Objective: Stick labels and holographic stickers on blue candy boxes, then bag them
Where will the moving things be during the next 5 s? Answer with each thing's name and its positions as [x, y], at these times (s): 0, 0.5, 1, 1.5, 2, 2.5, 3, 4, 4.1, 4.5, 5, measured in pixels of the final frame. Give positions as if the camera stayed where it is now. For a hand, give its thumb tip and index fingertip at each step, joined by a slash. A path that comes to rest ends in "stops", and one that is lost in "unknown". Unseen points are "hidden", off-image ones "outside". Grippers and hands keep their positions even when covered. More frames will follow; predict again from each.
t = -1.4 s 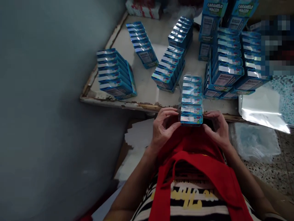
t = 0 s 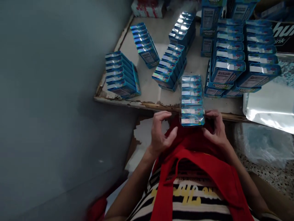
clear plastic bag: [192, 95] [194, 95] [192, 94] [191, 96] [191, 98] [187, 95] [190, 97] [191, 94] [191, 94] [189, 101] [190, 99]
left hand: [178, 127]/[172, 116] [180, 120]/[178, 114] [177, 117]/[178, 113] [184, 132]/[172, 119] [188, 123]/[175, 105] [186, 80]/[182, 76] [194, 79]/[189, 78] [202, 77]/[199, 78] [202, 74]/[199, 76] [198, 64]/[192, 70] [193, 45]/[190, 51]
right hand: [204, 128]/[207, 117] [203, 128]/[206, 115] [195, 124]/[202, 115] [195, 128]/[208, 111] [195, 126]/[203, 110] [186, 131]/[190, 114] [191, 124]/[187, 116] [192, 123]/[189, 116] [192, 123]/[188, 116] [193, 134]/[209, 102] [202, 135]/[209, 111]

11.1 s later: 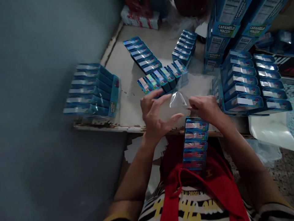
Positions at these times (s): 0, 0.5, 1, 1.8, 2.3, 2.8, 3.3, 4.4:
clear plastic bag: [188, 93] [183, 89] [193, 101] [195, 100] [194, 104] [193, 105] [198, 100] [198, 99]
left hand: [178, 110]/[170, 97] [172, 103]/[176, 104] [185, 108]/[184, 112] [189, 109]/[189, 111] [184, 113]/[184, 116] [185, 118]/[183, 121] [186, 124]/[189, 127] [183, 119]/[189, 120]
right hand: [190, 107]/[191, 108] [196, 108]/[195, 109] [200, 114]/[197, 116] [199, 117]/[203, 110] [204, 123]/[203, 125] [208, 125]/[205, 126] [214, 131]/[211, 134] [215, 131]/[212, 132]

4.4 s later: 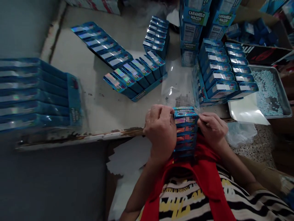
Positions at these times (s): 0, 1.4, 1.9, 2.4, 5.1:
tray of blue candy boxes: [185, 133] [182, 133] [188, 139] [185, 133] outside
tray of blue candy boxes: [199, 91] [199, 91] [199, 91] [199, 91] [196, 99]
clear plastic bag: [179, 89] [178, 92] [190, 136] [186, 129] [8, 98]
left hand: [167, 112]/[173, 112] [169, 122]/[167, 127] unknown
right hand: [199, 118]/[197, 119] [193, 124]/[194, 128] [205, 153]/[209, 158] [198, 153]/[196, 138] [251, 122]/[248, 119]

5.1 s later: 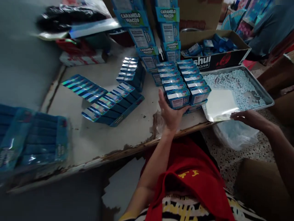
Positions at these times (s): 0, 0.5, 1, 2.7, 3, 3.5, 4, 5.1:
tray of blue candy boxes: [173, 84] [171, 84] [151, 90] [177, 142] [175, 146] [174, 146] [174, 146] [171, 139]
tray of blue candy boxes: [177, 110] [176, 110] [159, 112] [131, 113] stops
clear plastic bag: [221, 106] [225, 105] hidden hidden [158, 99] [163, 101] [168, 103] [164, 102]
left hand: [190, 103]/[155, 87] [187, 113]/[162, 105] [161, 122]/[132, 109] [165, 154]/[159, 142] [163, 163]/[168, 146] [165, 113]/[166, 115] [174, 116]/[175, 119] [156, 119]/[159, 122]
right hand: [232, 119]/[230, 116] [236, 105]/[241, 104] unknown

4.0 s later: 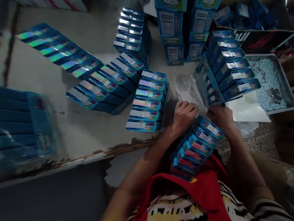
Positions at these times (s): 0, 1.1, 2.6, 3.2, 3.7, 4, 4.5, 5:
tray of blue candy boxes: [198, 147] [193, 137] [203, 141] [202, 136] [202, 135] [200, 133] stops
clear plastic bag: [187, 92] [184, 91] [183, 74] [187, 75] [184, 76] [182, 76] [183, 80] [180, 83]
left hand: [195, 110]/[194, 113] [175, 112]/[177, 115] [177, 124]/[180, 121] [184, 131]/[190, 127] [180, 123]/[176, 121] [179, 116]/[179, 112] [179, 116]/[180, 115] [177, 117]/[178, 119]
right hand: [207, 114]/[208, 116] [195, 110]/[194, 112] [211, 116]/[207, 119] [212, 118]/[208, 119] [214, 116]/[210, 116] [209, 112]/[207, 113] [205, 109]/[203, 108] [204, 114]/[203, 117]

